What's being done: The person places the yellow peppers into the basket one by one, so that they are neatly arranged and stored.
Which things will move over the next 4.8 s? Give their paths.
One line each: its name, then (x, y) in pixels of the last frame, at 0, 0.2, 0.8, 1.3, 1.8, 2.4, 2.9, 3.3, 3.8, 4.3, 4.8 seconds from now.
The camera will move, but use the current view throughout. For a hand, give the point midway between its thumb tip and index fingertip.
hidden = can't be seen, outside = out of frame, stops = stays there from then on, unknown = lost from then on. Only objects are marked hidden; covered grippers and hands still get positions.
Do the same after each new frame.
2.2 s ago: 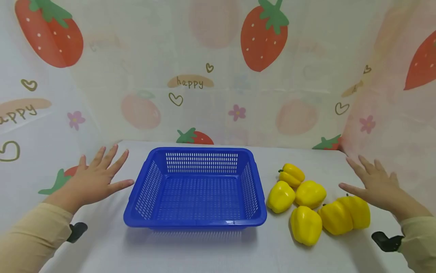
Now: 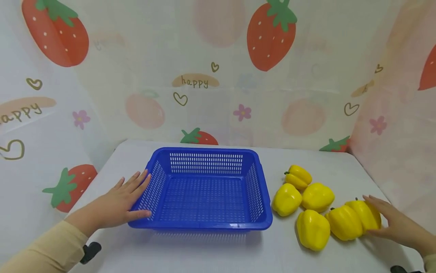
yellow bell pepper: (367, 215) (367, 215) (367, 215) (366, 214) (365, 214) (365, 212) (366, 207) (365, 202) (359, 193) (349, 183) (322, 169)
right hand: (350, 208) (349, 208) (349, 209) (351, 209) (352, 209) (355, 208) (357, 202) (358, 198) (350, 188) (341, 178) (316, 166)

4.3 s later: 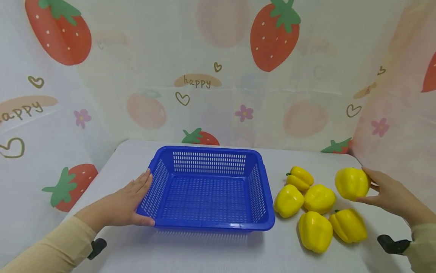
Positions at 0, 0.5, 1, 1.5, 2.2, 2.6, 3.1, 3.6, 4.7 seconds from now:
yellow bell pepper: (352, 184) (326, 170) (304, 162) (282, 157) (257, 151) (240, 152) (223, 157) (214, 159) (189, 168)
right hand: (344, 180) (319, 167) (301, 160) (280, 154) (256, 148) (240, 149) (224, 153) (214, 156) (191, 163)

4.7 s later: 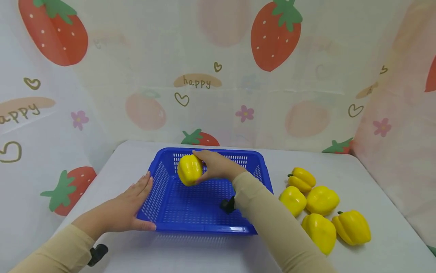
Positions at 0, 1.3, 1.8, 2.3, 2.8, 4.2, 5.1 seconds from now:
yellow bell pepper: (190, 170) (186, 181) stops
right hand: (191, 164) (188, 175) (186, 174) (186, 172) (186, 169) (209, 153) (242, 146)

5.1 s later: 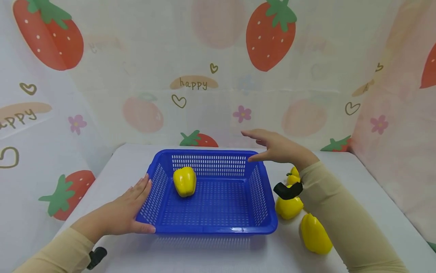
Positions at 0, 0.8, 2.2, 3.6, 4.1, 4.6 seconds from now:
right hand: (240, 146) (274, 147) (329, 185) (340, 214) stops

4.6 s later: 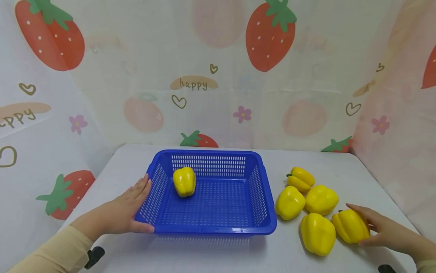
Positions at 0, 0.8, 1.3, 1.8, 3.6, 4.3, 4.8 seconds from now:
yellow bell pepper: (352, 227) (350, 226) (350, 226) (349, 225) (349, 197) (329, 183) (310, 173)
right hand: (339, 216) (339, 218) (340, 217) (339, 217) (340, 193) (321, 180) (305, 170)

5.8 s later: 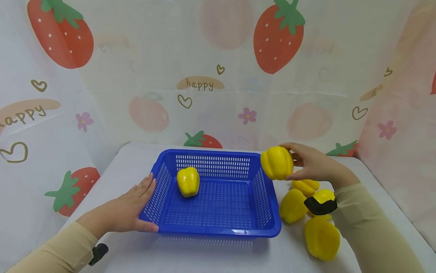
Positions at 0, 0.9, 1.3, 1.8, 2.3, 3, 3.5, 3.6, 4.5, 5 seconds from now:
yellow bell pepper: (277, 163) (247, 160) (236, 161) (226, 165) (217, 167) (215, 175) (215, 179) stops
right hand: (272, 161) (245, 158) (235, 160) (225, 164) (216, 166) (214, 172) (213, 177) stops

